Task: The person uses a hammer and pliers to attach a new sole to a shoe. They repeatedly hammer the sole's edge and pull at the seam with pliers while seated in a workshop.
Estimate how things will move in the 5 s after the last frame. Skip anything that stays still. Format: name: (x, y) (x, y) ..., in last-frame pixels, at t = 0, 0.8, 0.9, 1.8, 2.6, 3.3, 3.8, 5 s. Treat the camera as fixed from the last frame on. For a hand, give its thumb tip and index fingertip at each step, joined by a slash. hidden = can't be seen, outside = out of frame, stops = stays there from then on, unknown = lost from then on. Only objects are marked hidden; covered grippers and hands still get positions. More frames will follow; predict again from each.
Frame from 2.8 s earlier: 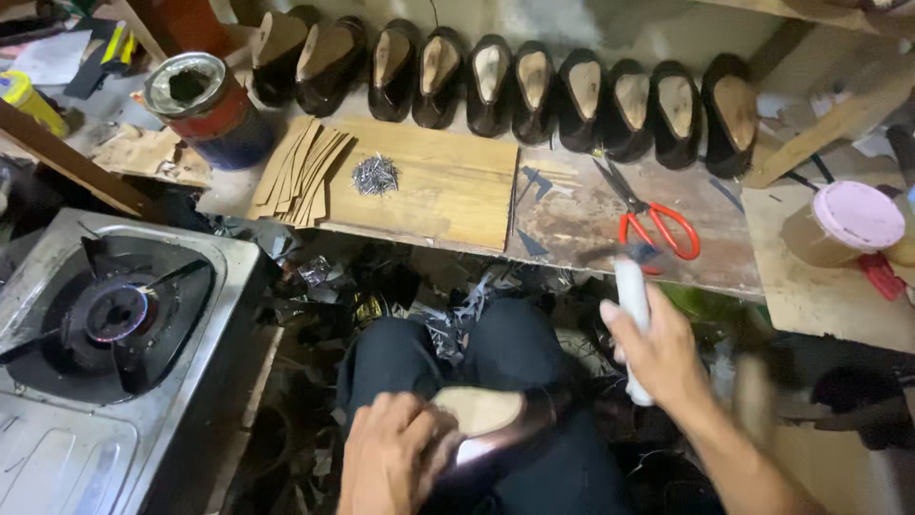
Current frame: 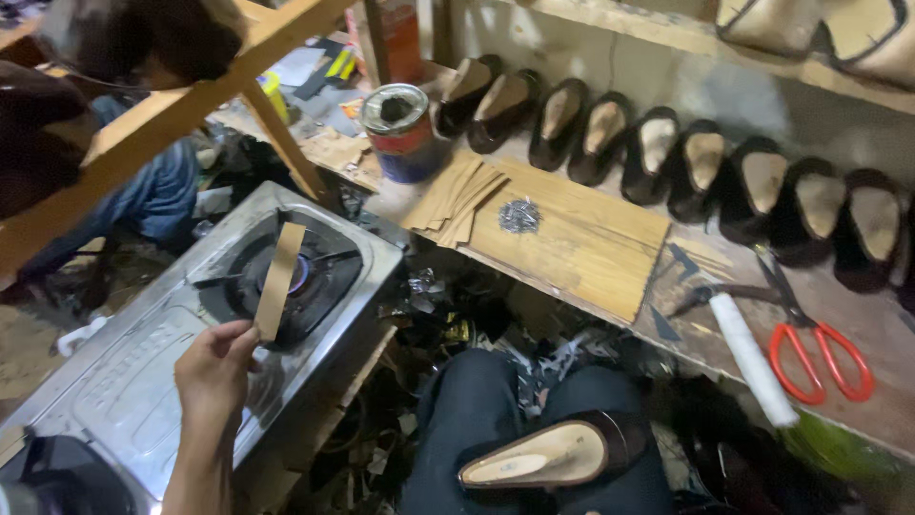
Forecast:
hammer with white-wrapped handle: (739, 340) (739, 340) (739, 340) (739, 340) (732, 337) (625, 473) outside (696, 294)
dark brown shoe on a last: (552, 454) (531, 407) (545, 396) (537, 452) (553, 440) (553, 433) (554, 438) hidden
tan cardboard strip: (279, 280) (632, 437) (620, 432) (550, 452) (562, 445) (555, 435) (567, 442) hidden
left hand: (261, 321)/(259, 318) (484, 467)/(480, 413) (492, 436)/(491, 389) (493, 434)/(496, 404) (499, 431)/(491, 410) (507, 423)/(499, 407) (503, 428)/(495, 410) (533, 404)/(529, 367)

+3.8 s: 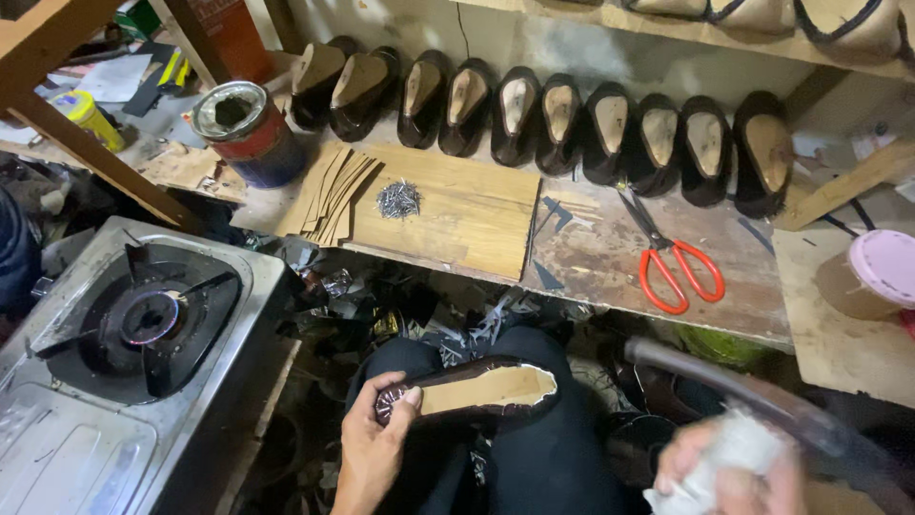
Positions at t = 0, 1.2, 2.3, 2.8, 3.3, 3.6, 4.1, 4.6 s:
hammer with white-wrapped handle: (732, 441) (564, 229) (578, 233) stops
dark brown shoe on a last: (469, 392) hidden outside outside stops
beige shoe last with insole: hidden outside outside outside (498, 68) (436, 288) (405, 314) (128, 288)
left hand: (413, 396)/(406, 382) (428, 365)/(421, 332) outside outside (489, 130)/(453, 69) (433, 325)/(395, 272) (416, 378)/(397, 342) (425, 368)/(416, 336)
right hand: (682, 451)/(671, 406) (572, 255)/(572, 219) (566, 246)/(569, 208) (569, 253)/(569, 213) (572, 250)/(573, 216) (513, 299)/(509, 270) (441, 319)/(446, 288) (177, 273)/(167, 259)

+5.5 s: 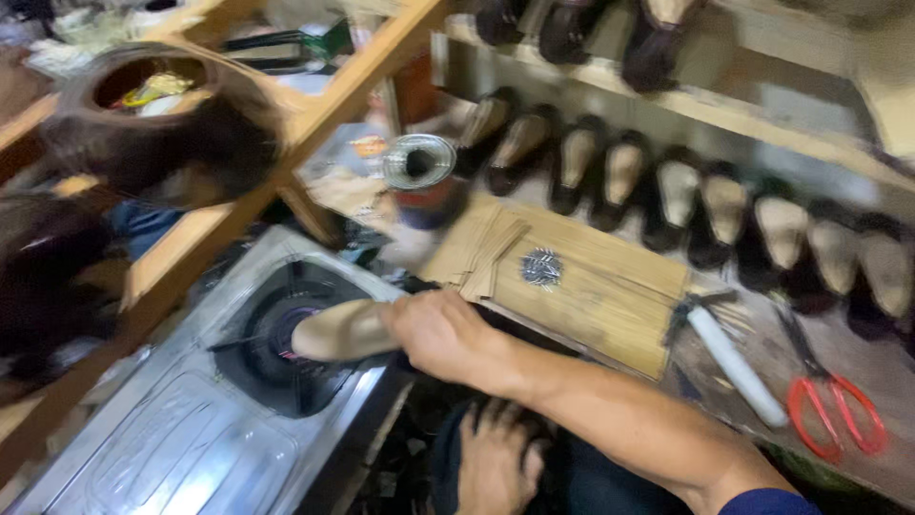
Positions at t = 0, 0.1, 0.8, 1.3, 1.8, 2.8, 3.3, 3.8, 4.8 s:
beige shoe last with insole: (355, 330) (391, 364) (556, 462) (578, 476) (564, 463) (564, 463) (587, 484) (582, 480) (573, 479)
glossy brown leather shoe upper: (164, 126) (164, 126) (164, 126) (220, 163) (325, 349) (543, 508) (521, 477) (519, 472) (520, 468)
left hand: (541, 439)/(541, 407) (520, 429)/(519, 399) (310, 298)/(287, 263) (313, 302)/(299, 256) (411, 437)/(401, 420) (485, 490)/(493, 468) (481, 457)/(486, 453) (481, 448)/(477, 451) (474, 448)/(470, 453)
right hand: (413, 333)/(395, 315) (457, 372)/(444, 355) (618, 505)/(619, 455) outside/(662, 489) outside outside/(686, 503) outside/(666, 482) outside/(665, 479) outside/(658, 484)

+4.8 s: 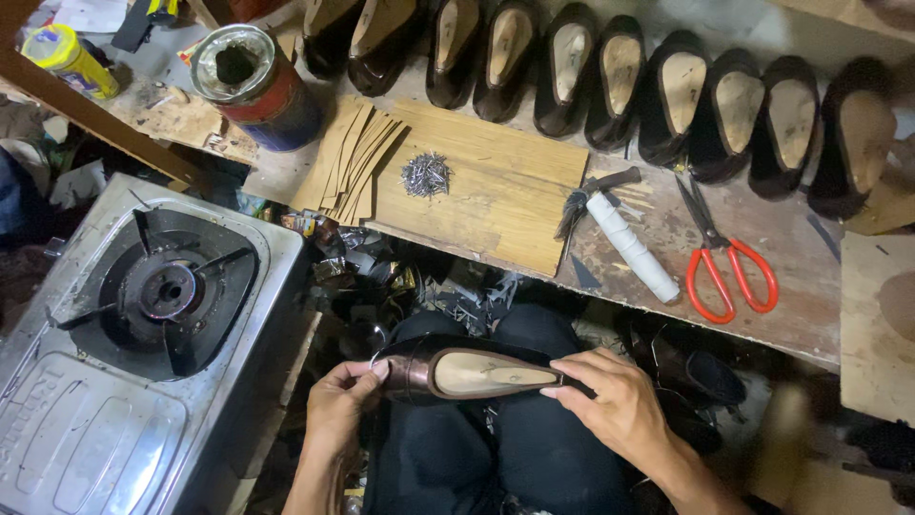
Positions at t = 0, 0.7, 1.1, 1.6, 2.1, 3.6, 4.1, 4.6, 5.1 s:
beige shoe last with insole: (482, 375) (484, 378) (489, 400) (499, 419) (502, 439) (481, 470) (482, 443) (500, 461) (522, 479)
glossy brown leather shoe upper: (443, 372) (450, 378) (457, 387) (468, 397) (471, 411) (478, 463) (484, 447) (504, 466) (523, 473)
pliers with white-wrapped handles: hidden hidden hidden hidden hidden hidden (559, 510) (661, 482) (600, 485)
left hand: (384, 363)/(382, 369) (385, 365)/(384, 365) (376, 389)/(378, 391) (393, 412)/(393, 410) (392, 423)/(389, 425) (475, 437)/(479, 408) (468, 390)/(467, 380) (498, 412)/(491, 388) (535, 462)/(526, 423)
right hand: (551, 395)/(557, 365) (559, 399)/(560, 372) (574, 422)/(566, 377) (587, 437)/(579, 395) (596, 460)/(587, 417) (491, 452)/(487, 413) outside/(559, 485) outside/(656, 436) outside

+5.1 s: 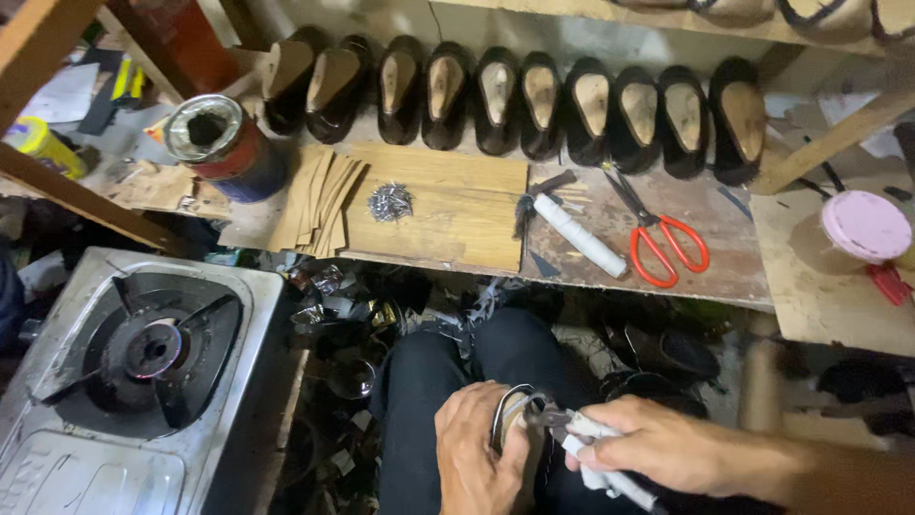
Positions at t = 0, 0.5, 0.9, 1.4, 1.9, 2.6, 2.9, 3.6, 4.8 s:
beige shoe last with insole: (515, 443) (560, 467) (528, 441) (527, 455) (534, 469) (517, 468) (506, 472) (489, 445) (463, 381)
glossy brown leather shoe upper: (512, 429) (561, 453) (529, 431) (528, 445) (537, 463) (523, 460) (509, 459) (491, 435) (433, 370)
pliers with white-wrapped handles: (583, 433) (625, 433) (566, 418) (557, 427) (575, 432) (555, 436) (518, 418) (549, 457) (547, 503)
left hand: (523, 424)/(509, 392) (571, 455)/(554, 416) (525, 423)/(512, 381) (514, 413)/(519, 381) (528, 420)/(531, 397) (501, 414)/(497, 392) (487, 430)/(489, 381) (470, 415)/(469, 370) (400, 377)/(411, 354)
right hand: (586, 460)/(581, 465) (622, 445)/(629, 457) (564, 431)/(575, 432) (561, 448)/(562, 436) (583, 459)/(591, 454) (552, 446)/(559, 466) (527, 437)/(539, 433) (560, 479)/(556, 465) (524, 441)/(527, 386)

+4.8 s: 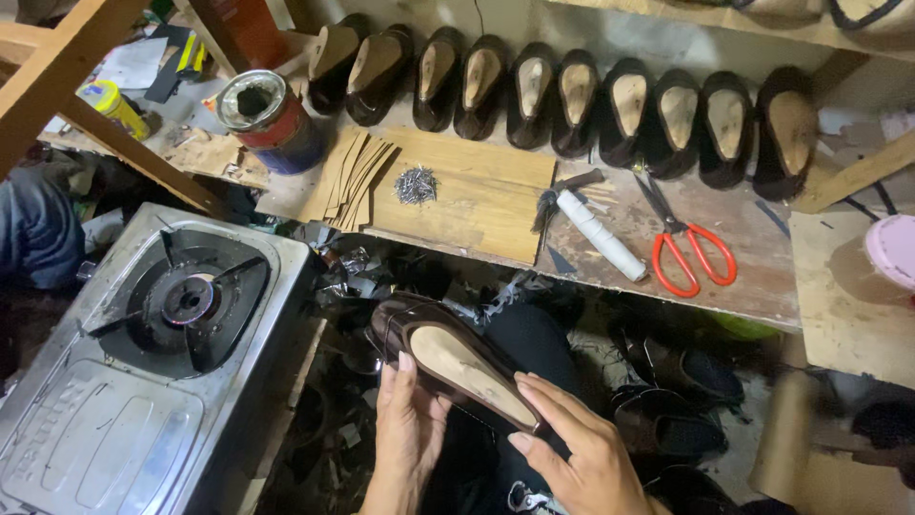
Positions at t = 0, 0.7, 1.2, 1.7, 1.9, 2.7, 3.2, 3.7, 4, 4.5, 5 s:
beige shoe last with insole: (465, 369) (476, 449) (508, 476) (511, 493) (513, 491) (522, 371) (511, 376) (496, 380) (490, 385) (479, 376) (490, 381)
glossy brown leather shoe upper: (436, 355) (477, 403) (497, 424) (500, 437) (504, 437) (514, 373) (503, 379) (493, 381) (487, 385) (476, 376) (490, 380)
pliers with white-wrapped handles: (532, 501) hidden hidden hidden hidden (539, 507) (611, 417) (579, 428) (571, 388) (567, 365) (566, 379)
left hand: (404, 358)/(418, 338) (437, 414)/(457, 382) (459, 443)/(459, 438) (451, 440)/(478, 437) (447, 440)/(527, 425) (539, 404)/(523, 362) (530, 400)/(517, 366) (533, 404)/(519, 370) (530, 405)/(518, 377) (528, 392)/(514, 363) (536, 401)/(531, 381)
right hand: (517, 436)/(527, 382) (553, 444)/(543, 411) (553, 439)/(553, 431) (558, 444)/(547, 441) (560, 441)/(542, 440) outside/(558, 480) (603, 435)/(598, 402) (570, 443)/(554, 398) (573, 393)/(557, 399) (558, 373)/(561, 376) (574, 397)/(583, 392)

